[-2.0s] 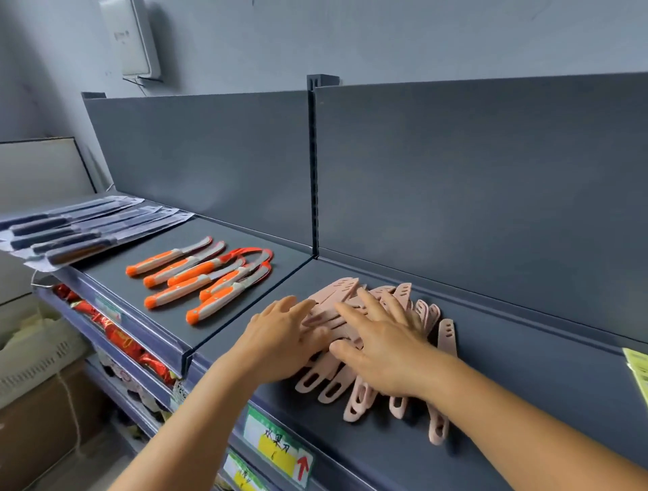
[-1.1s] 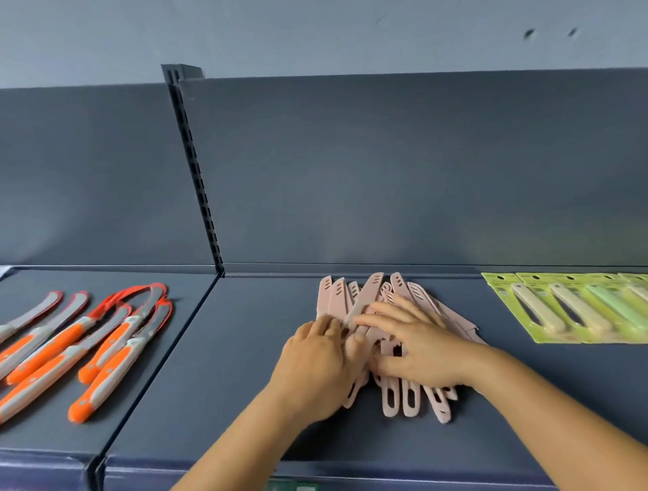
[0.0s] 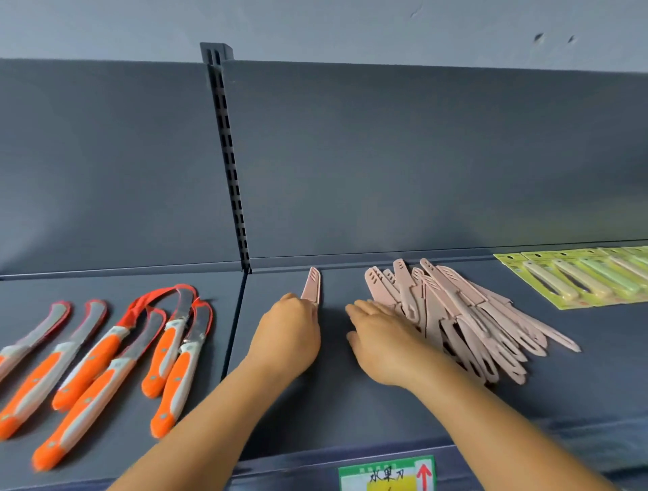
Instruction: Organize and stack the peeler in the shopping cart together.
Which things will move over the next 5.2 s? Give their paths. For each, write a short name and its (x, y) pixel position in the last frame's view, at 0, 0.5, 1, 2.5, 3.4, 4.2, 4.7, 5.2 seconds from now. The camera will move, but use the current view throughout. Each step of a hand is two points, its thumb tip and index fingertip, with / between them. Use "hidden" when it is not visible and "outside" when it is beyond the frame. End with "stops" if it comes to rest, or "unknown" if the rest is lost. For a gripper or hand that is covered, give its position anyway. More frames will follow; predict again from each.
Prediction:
pink sheathed knife: (309, 308) (309, 314) (285, 309) stops
pink sheathed knife: hidden (336, 305) (317, 309) (295, 305) stops
pink sheathed knife: hidden hidden hidden (349, 326) (309, 305) stops
pink sheathed knife: hidden hidden hidden hidden hidden (372, 306) (330, 301) (322, 302)
left hand: (304, 308)/(306, 320) (317, 330)/(317, 295) (308, 331)/(306, 299) (320, 333)/(319, 303) (320, 334)/(319, 302) (330, 337)/(332, 303) stops
right hand: (347, 327)/(347, 309) (343, 321)/(331, 297) (325, 294)/(318, 283) (335, 321)/(347, 310) (317, 291)/(319, 301) (378, 310)/(377, 297) (343, 303)/(326, 282) (340, 304)/(334, 286)

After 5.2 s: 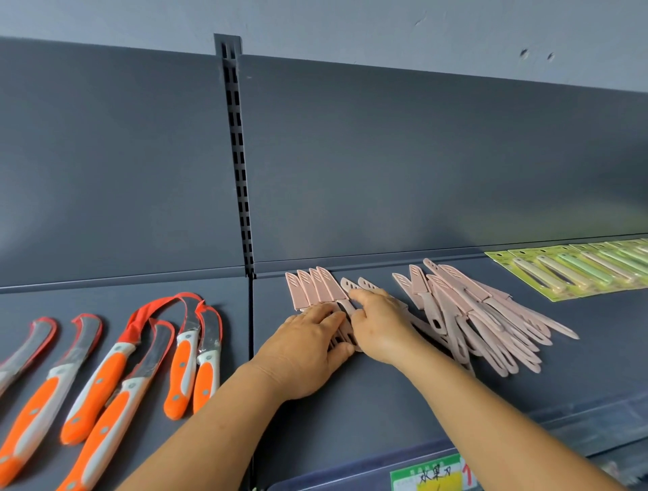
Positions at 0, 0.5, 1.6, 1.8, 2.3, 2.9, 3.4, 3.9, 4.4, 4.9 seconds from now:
pink sheathed knife: hidden (379, 307) (353, 300) stops
pink sheathed knife: hidden (398, 306) (400, 305) (397, 302) (366, 295) stops
pink sheathed knife: hidden hidden hidden hidden hidden (423, 306) (412, 301) (391, 294) (375, 298) (375, 298)
left hand: (356, 338)/(351, 305) (368, 343)/(365, 303) (379, 340)/(374, 298) (384, 337)/(377, 306) (382, 335)/(376, 303) (394, 332)/(387, 290) (393, 334)/(385, 301) (394, 333)/(385, 301) (395, 330)/(383, 291) (402, 335)/(395, 301)
right hand: (358, 305)/(348, 288) (400, 321)/(389, 313) (419, 325)/(403, 310) (418, 314)/(403, 301) (383, 291)/(369, 288) (421, 314)/(416, 278) (408, 306)/(401, 287) (406, 299)/(397, 304) (402, 294)/(396, 304) (423, 309)/(417, 299)

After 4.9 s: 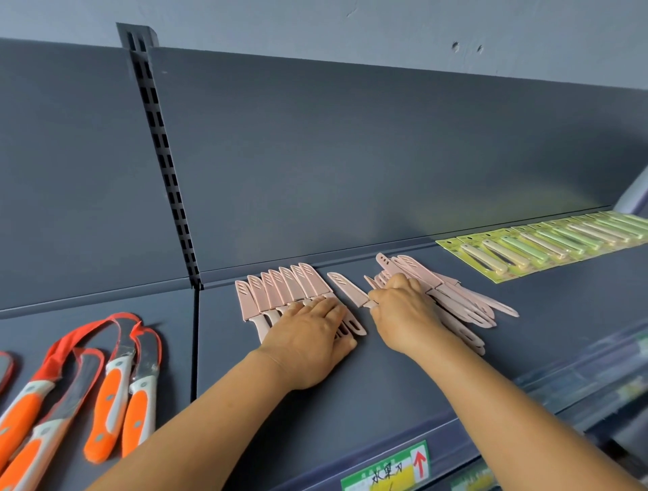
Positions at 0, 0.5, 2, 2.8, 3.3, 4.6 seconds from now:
pink sheathed knife: (367, 302) (350, 302) (336, 296) stops
pink sheathed knife: hidden hidden (388, 305) (354, 287) (351, 290) (345, 293)
pink sheathed knife: hidden hidden hidden (376, 284) (376, 284) (355, 287)
left hand: (355, 333)/(348, 299) (354, 333)/(347, 299) (375, 333)/(367, 296) (375, 333)/(365, 293) (375, 333)/(363, 290) (380, 334)/(371, 292)
right hand: (375, 304)/(371, 294) (366, 309)/(351, 300) (397, 302)/(385, 294) (370, 296)/(356, 293) (363, 290)/(357, 298) (376, 285)/(361, 283)

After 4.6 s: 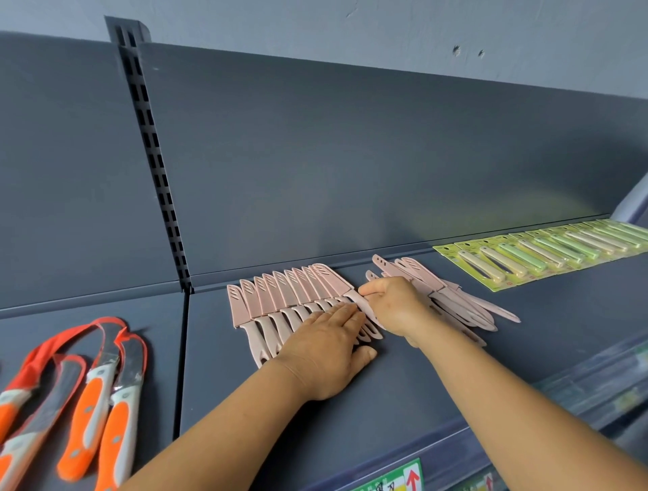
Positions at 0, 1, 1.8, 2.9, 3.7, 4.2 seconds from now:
pink sheathed knife: hidden (395, 301) (362, 295) stops
pink sheathed knife: hidden (405, 279) (405, 279) (409, 278) (371, 293) (372, 292)
left hand: (374, 343)/(366, 300) (387, 343)/(380, 302) (388, 343)/(382, 298) (396, 343)/(390, 301) (395, 343)/(388, 300) (407, 337)/(400, 299)
right hand: (372, 292)/(356, 289) (413, 315)/(400, 309) (382, 291)/(375, 291) (427, 294)/(424, 287) (397, 297)/(383, 296) (431, 307)/(419, 300)

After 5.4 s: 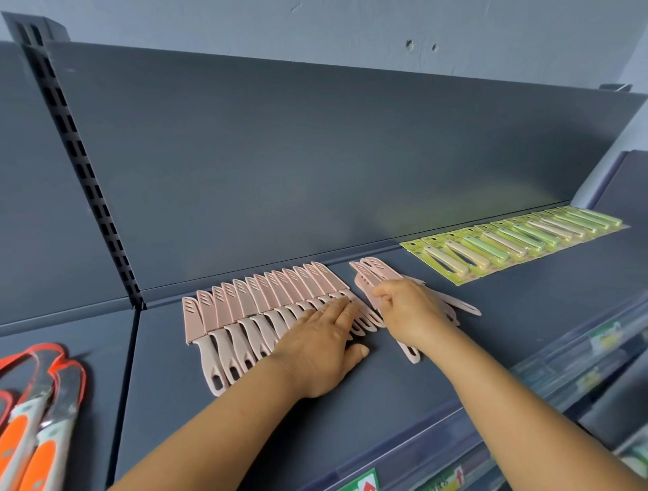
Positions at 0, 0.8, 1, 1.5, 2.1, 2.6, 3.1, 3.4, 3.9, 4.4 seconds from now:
pink sheathed knife: (386, 300) (391, 283) (370, 286) (357, 289) stops
pink sheathed knife: hidden hidden hidden (383, 290) (391, 288) (368, 282) stops
pink sheathed knife: hidden hidden hidden hidden hidden hidden (397, 276) (405, 283) (390, 280) (383, 282)
left hand: (368, 341)/(361, 294) (385, 331)/(371, 297) (385, 331)/(373, 294) (388, 327)/(372, 286) (396, 319)/(381, 286) (395, 318)/(383, 286) (399, 321)/(386, 279) (404, 318)/(391, 285) stops
right hand: (388, 298)/(374, 296) (403, 296)/(392, 287) (383, 281)/(367, 277) (382, 278)/(375, 288) (407, 297)/(393, 288) (379, 280)/(363, 275) (391, 268)/(382, 273) (409, 291)/(397, 280) (396, 285)/(400, 293) (389, 285)/(385, 285)

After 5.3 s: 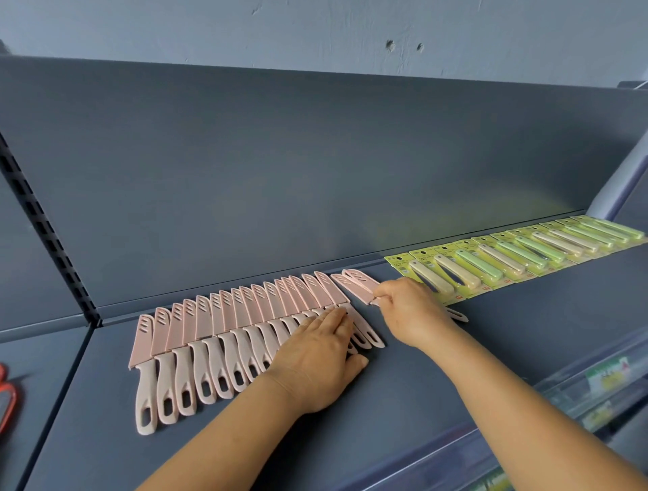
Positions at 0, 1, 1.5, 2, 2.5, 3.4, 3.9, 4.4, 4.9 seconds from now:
pink sheathed knife: (373, 301) (352, 303) stops
pink sheathed knife: hidden (387, 289) (387, 289) (387, 289) (388, 289) (406, 255) (432, 267) (400, 291) (387, 296)
left hand: (367, 348)/(355, 303) (375, 340)/(364, 309) (385, 337)/(376, 302) (385, 338)/(375, 301) (388, 335)/(380, 293) (399, 307)/(395, 281) (400, 257)/(413, 254) (361, 304)/(383, 283) (392, 329)/(384, 305)
right hand: (388, 294)/(383, 306) (365, 307)/(365, 319) (392, 311)/(379, 303) (383, 308)/(389, 318) (418, 289)/(407, 288) (424, 289)/(414, 287) (471, 250)/(439, 265) (422, 305)/(403, 294) (394, 297)/(389, 299)

